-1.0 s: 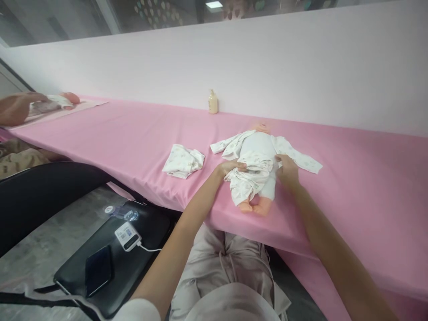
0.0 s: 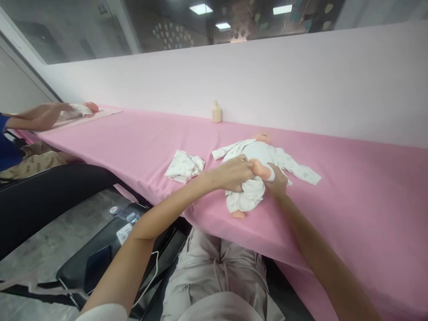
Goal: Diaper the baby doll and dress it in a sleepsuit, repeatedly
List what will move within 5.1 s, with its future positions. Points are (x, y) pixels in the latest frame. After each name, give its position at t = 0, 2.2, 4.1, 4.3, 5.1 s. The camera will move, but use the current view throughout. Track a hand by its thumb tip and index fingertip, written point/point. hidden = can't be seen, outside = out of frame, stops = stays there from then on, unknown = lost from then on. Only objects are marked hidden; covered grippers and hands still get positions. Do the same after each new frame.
baby doll: (254, 168) (256, 174) (261, 175) stops
white patterned baby pants: (245, 193) (255, 192) (262, 190) (263, 192) (260, 194)
left hand: (242, 184)/(243, 187) (273, 228)/(278, 231) (243, 156)/(246, 159) (245, 156)/(242, 162) (244, 161)/(245, 155)
right hand: (257, 177)/(263, 166) (277, 170)/(278, 174) unknown

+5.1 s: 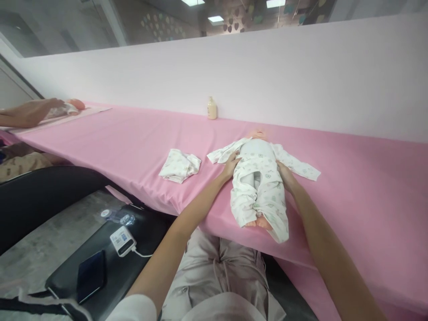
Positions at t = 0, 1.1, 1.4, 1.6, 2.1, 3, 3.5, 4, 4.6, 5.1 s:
white long-sleeved baby top: (278, 153) (278, 153) (278, 153) (278, 153) (278, 153) (273, 150) (278, 154) (278, 149) (271, 154) (262, 151)
left hand: (241, 158)/(242, 152) (240, 151)/(239, 158) (239, 149)/(244, 156) unknown

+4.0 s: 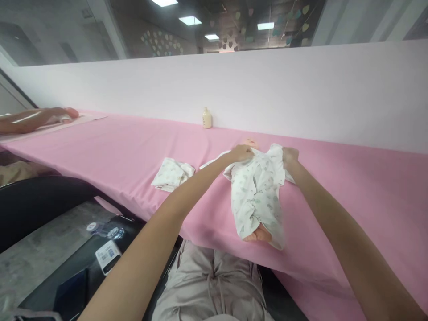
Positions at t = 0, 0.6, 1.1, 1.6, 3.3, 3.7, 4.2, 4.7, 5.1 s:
white long-sleeved baby top: (267, 160) (261, 165) (254, 162) (251, 164) (252, 169) (252, 169) (251, 170) stops
left hand: (256, 157)/(253, 158) (246, 163)/(243, 167) (259, 178)/(256, 162) (230, 181)/(231, 181) unknown

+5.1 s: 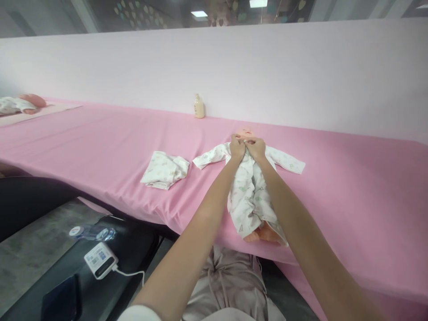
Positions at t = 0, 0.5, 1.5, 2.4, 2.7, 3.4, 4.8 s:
left hand: (240, 142)/(240, 137) (243, 144)/(246, 139) (244, 142)/(247, 139) (245, 150)/(249, 149) (243, 153)/(247, 151) (248, 151)/(252, 149) (248, 152)/(250, 150)
right hand: (246, 143)/(245, 145) (248, 141)/(247, 140) (250, 147)/(247, 146) (251, 147)/(250, 148) (253, 148)/(250, 151) (256, 151)/(251, 153) (254, 153)/(253, 154)

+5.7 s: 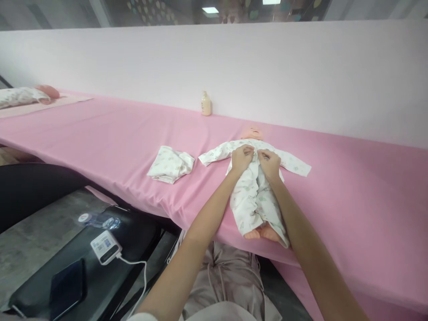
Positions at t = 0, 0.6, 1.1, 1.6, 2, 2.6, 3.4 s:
left hand: (252, 152)/(255, 150) (254, 152)/(253, 147) (253, 152)/(253, 148) (255, 158)/(254, 154) (258, 161)/(259, 160) (260, 160)/(259, 158) (255, 160)/(257, 158)
right hand: (260, 152)/(256, 153) (256, 154)/(255, 153) (254, 153)/(254, 154) (258, 158)/(256, 156) (265, 160)/(264, 160) (262, 158)/(262, 160) (260, 164)/(256, 162)

